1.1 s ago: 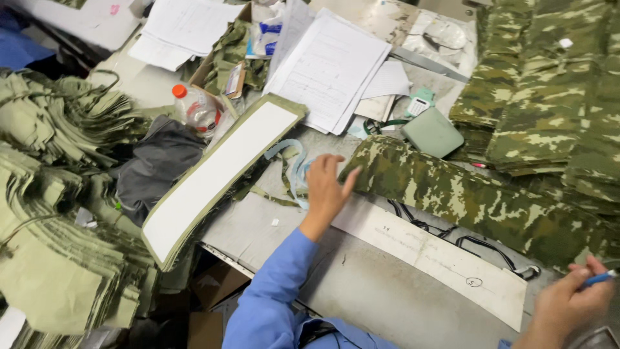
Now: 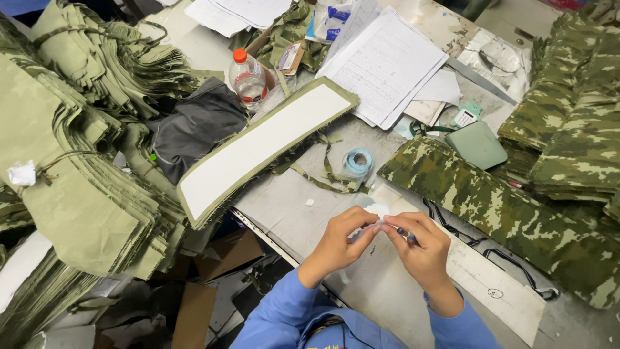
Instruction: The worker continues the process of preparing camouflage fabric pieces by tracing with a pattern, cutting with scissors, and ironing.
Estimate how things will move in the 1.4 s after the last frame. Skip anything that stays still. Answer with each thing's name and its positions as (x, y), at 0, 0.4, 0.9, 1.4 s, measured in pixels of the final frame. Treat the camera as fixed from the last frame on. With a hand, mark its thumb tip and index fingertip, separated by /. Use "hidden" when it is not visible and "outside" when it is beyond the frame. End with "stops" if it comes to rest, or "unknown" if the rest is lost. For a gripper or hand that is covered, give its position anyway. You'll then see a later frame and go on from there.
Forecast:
blue pen: (407, 235) (428, 236) (516, 215) (503, 213)
light blue sticker backing strip: (373, 217) (386, 218) (338, 156) (336, 156)
left hand: (379, 233)/(382, 228) (382, 239)/(393, 229) (347, 167)/(350, 155) (248, 151)/(234, 144)
right hand: (386, 231)/(388, 225) (410, 228)/(409, 229) (515, 207)/(492, 214) (476, 202)/(484, 208)

